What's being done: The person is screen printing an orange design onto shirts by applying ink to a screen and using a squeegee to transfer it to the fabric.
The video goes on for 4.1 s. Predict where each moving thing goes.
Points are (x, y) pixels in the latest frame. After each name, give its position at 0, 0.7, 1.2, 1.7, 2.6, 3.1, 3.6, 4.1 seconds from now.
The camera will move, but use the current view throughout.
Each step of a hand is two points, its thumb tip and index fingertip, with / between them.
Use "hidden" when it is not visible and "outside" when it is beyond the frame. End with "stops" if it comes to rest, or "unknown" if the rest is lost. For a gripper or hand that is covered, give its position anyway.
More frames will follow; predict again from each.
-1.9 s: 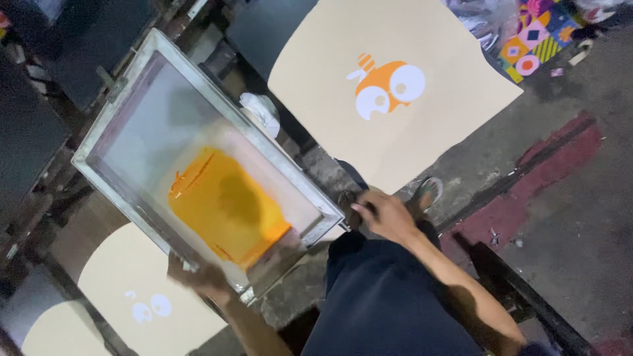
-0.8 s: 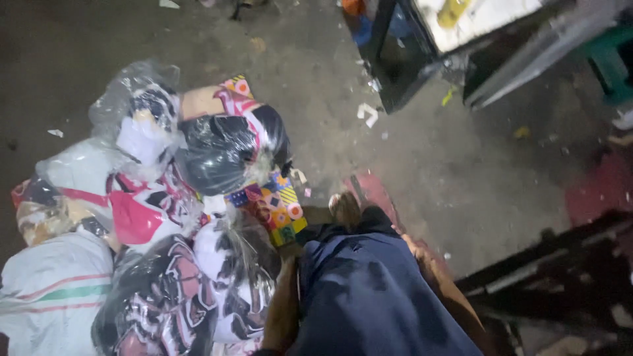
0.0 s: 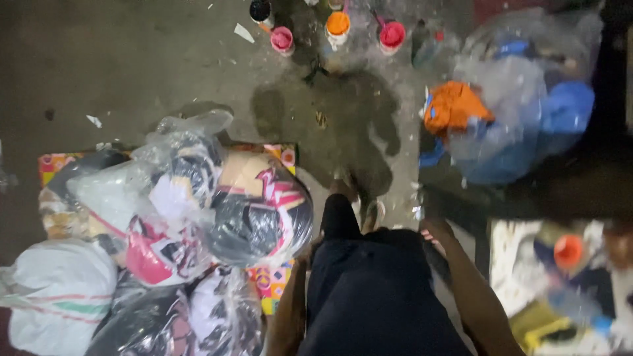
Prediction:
small bucket of orange ink: (338, 27) (338, 27) (343, 24) (331, 11) (189, 3) outside outside outside
pink-handled ink spatula: (345, 12) (345, 12) (345, 12) (345, 12) (217, 39) (270, 283) outside outside
left hand: (325, 224)/(332, 226) (341, 57)/(322, 52) (345, 43)/(333, 28) (343, 28)/(323, 18) (254, 21)/(198, 73) (334, 316)/outside outside outside
right hand: (419, 218)/(422, 225) (369, 49)/(377, 27) unknown

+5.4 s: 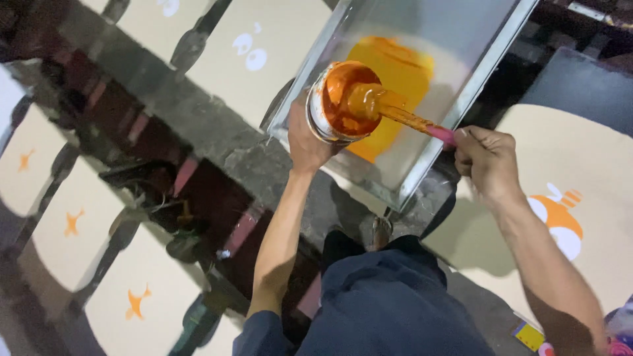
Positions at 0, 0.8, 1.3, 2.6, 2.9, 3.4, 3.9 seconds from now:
small bucket of orange ink: (345, 102) outside outside outside outside outside outside
pink-handled ink spatula: (404, 116) (449, 115) (457, 122) (392, 92) (380, 89) (374, 104) (427, 114)
left hand: (366, 128)/(331, 85) (373, 41)/outside (366, 30)/outside (336, 18)/outside (331, 18)/outside (333, 22)/outside (341, 35)/outside
right hand: (458, 130)/(465, 155) (438, 107)/(422, 115) (427, 118)/(427, 124) (360, 99)/(366, 91) (352, 102)/(355, 95) (349, 116)/(351, 112) (396, 111)/(389, 113)

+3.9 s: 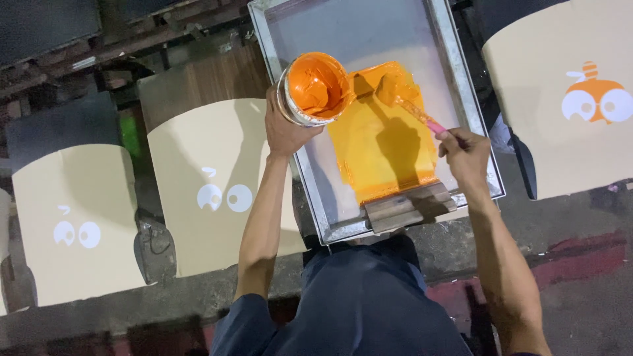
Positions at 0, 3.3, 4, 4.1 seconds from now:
small bucket of orange ink: (315, 90) outside outside outside
pink-handled ink spatula: (413, 109) outside stops
left hand: (328, 119)/(289, 82) outside outside outside
right hand: (441, 133)/(436, 140) outside outside outside

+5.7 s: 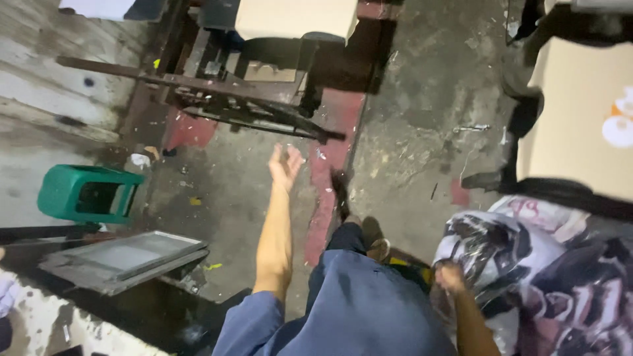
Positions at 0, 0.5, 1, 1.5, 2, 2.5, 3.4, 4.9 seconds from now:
left hand: (279, 148)/(285, 150) (277, 117)/(281, 111) unknown
right hand: (438, 272)/(437, 278) (444, 186)/(442, 190) outside/(540, 0) (612, 29)/(621, 43) outside/(616, 40) (613, 33)/(585, 43) outside outside

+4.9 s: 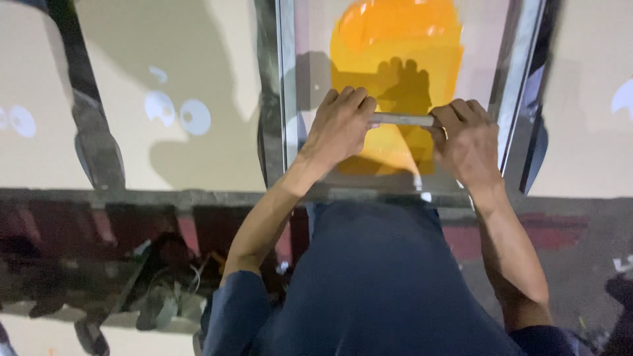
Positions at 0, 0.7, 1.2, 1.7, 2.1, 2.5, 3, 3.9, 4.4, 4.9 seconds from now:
wooden squeegee: (404, 120) (402, 16) (401, 55) (400, 84) (402, 51) (389, 127) (402, 36) (409, 24) (392, 117) (409, 32)
left hand: (366, 120)/(370, 111) (367, 37)/(364, 24) (358, 62)/(367, 58) (359, 85)/(364, 84) (364, 67)/(364, 63) (353, 123)/(360, 132) (351, 50)/(359, 48) (360, 39)/(368, 39) (357, 122)/(365, 127) (364, 52)/(370, 43)
right hand: (432, 123)/(433, 116) (441, 26)/(435, 26) (441, 64)/(432, 65) (432, 97)/(428, 94) (434, 55)/(429, 60) (423, 140)/(416, 136) (443, 48)/(434, 39) (449, 40)/(441, 35) (429, 135)/(421, 133) (447, 44)/(440, 46)

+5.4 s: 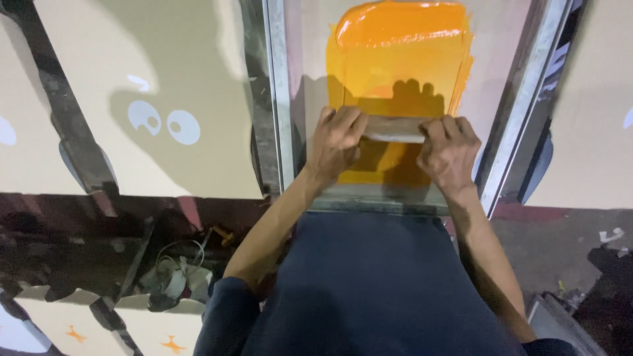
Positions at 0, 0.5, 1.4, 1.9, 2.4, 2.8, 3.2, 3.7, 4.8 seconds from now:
metal screen printing frame: (404, 74) (404, 74) (408, 64) (384, 86) (365, 96) (347, 86) (355, 61) (342, 66) (342, 66)
wooden squeegee: (395, 130) (395, 166) (488, 89) (482, 107) (451, 109) (443, 96) (397, 65) (353, 40) (344, 114)
left hand: (353, 122)/(361, 128) (364, 163)/(364, 147) (277, 90)/(283, 96) (260, 116)/(240, 95) (248, 126)/(247, 133) (239, 105)/(224, 86) (245, 74)/(237, 76) (313, 47)/(317, 35) (313, 118)/(316, 115)
right hand: (435, 133)/(423, 130) (428, 172)/(426, 171) (493, 123)/(516, 89) (472, 142)/(492, 113) (455, 135)/(471, 111) (439, 124)/(463, 94) (407, 91)/(437, 77) (392, 47)/(385, 54) (381, 119)/(377, 121)

